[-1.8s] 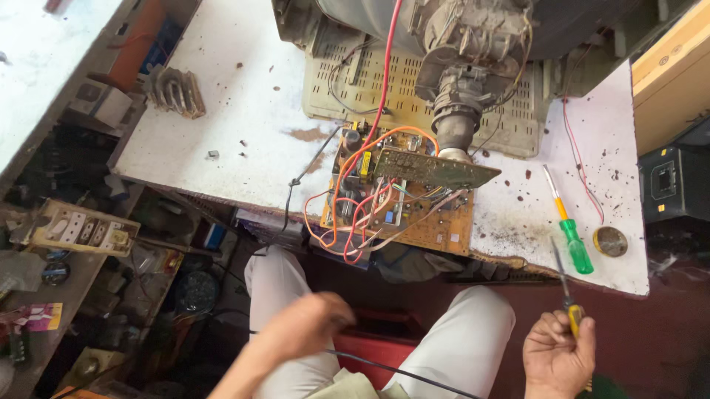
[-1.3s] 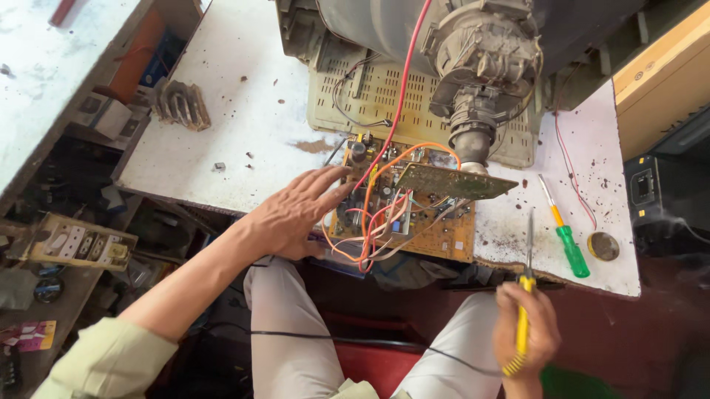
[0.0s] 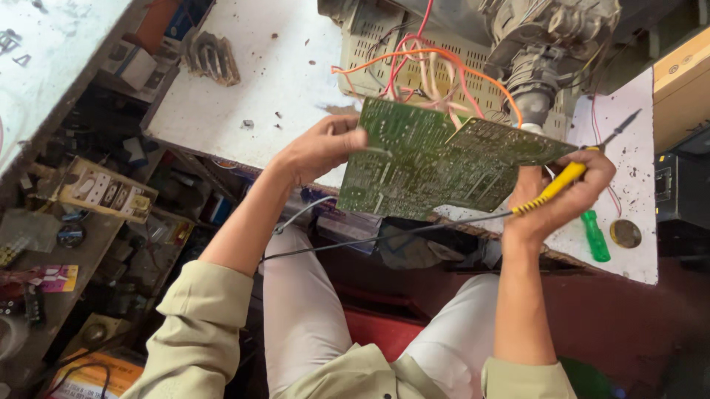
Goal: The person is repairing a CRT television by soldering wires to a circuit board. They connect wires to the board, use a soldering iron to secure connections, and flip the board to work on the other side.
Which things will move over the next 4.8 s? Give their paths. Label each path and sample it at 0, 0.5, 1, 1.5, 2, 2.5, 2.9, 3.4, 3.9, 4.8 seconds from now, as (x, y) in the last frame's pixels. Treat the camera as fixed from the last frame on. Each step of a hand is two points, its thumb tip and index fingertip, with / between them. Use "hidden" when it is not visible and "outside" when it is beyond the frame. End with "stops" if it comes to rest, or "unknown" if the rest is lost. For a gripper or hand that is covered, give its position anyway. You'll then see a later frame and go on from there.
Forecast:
yellow soldering iron: (577, 168) (551, 168) (551, 171) (581, 204) outside (468, 282) (455, 268) (454, 265) (448, 263) (466, 283)
large circuit board with wires: (427, 162) (425, 158) (430, 157) (441, 160) stops
left hand: (366, 136)/(383, 129) (353, 148)/(372, 167) (360, 149)/(369, 172) (369, 150)/(381, 155) (365, 147)/(378, 153) (371, 142)/(375, 145) (375, 141)/(387, 159) (374, 141)/(383, 162) (375, 140)/(383, 165) (373, 142)/(377, 150)
right hand: (529, 145)/(568, 162) (526, 145)/(545, 153) (529, 150)/(546, 162) (581, 222)/(578, 205) outside/(568, 391) (482, 291)/(480, 277) (466, 278)/(463, 262) (466, 275)/(461, 257) (459, 271)/(455, 257) (477, 292)/(475, 276)

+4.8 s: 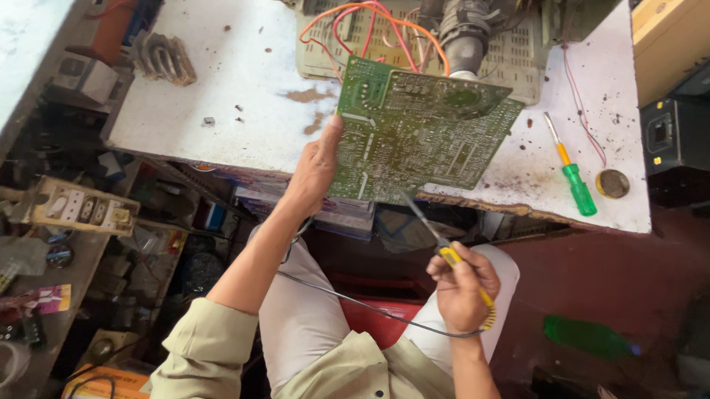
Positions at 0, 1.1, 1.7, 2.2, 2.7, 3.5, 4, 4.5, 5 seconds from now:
yellow soldering iron: (450, 255) (688, 251) (688, 237) (445, 244) (437, 238) (443, 253) (524, 254) (436, 242) (428, 245)
large circuit board with wires: (414, 133) (387, 141) (411, 135) stops
left hand: (335, 121)/(347, 131) (351, 151)/(350, 150) (350, 137)/(355, 155) (343, 128)/(347, 161) (344, 130)/(343, 162) (343, 130)/(360, 154) (343, 129)/(359, 151) (343, 127)/(349, 158) (343, 129)/(353, 158)
right hand: (462, 263)/(459, 247) (709, 245)/(698, 243) (704, 236)/(695, 237) (460, 251)/(454, 236) (450, 243)/(445, 230) (453, 260)/(452, 245) (538, 256)/(528, 245) (449, 246)/(444, 233) (441, 247)/(435, 238)

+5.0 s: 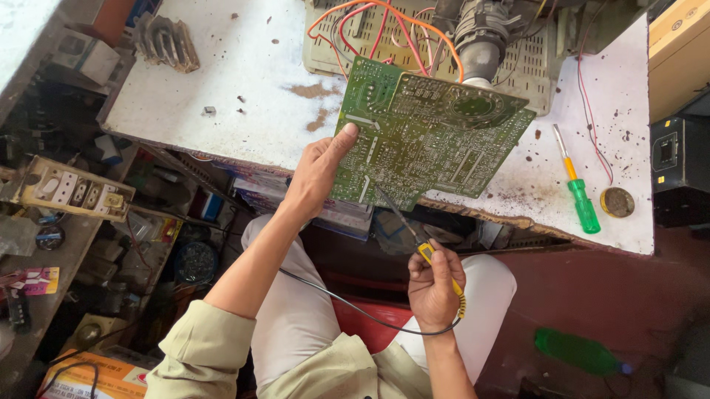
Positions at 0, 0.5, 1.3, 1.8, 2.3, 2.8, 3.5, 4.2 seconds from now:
yellow soldering iron: (427, 252) (427, 254) (425, 250) (420, 257) (419, 259) (545, 263) (427, 253) (425, 251)
left hand: (348, 129)/(356, 159) (348, 128)/(360, 156) (347, 128)/(362, 154) (348, 130)/(366, 151) stops
right hand: (440, 255)/(434, 245) (439, 261)/(435, 247) (439, 253)/(431, 244) (427, 264)/(427, 250) (422, 268)/(425, 256) (565, 269)/(546, 265) (438, 261)/(436, 247) (438, 255)/(432, 245)

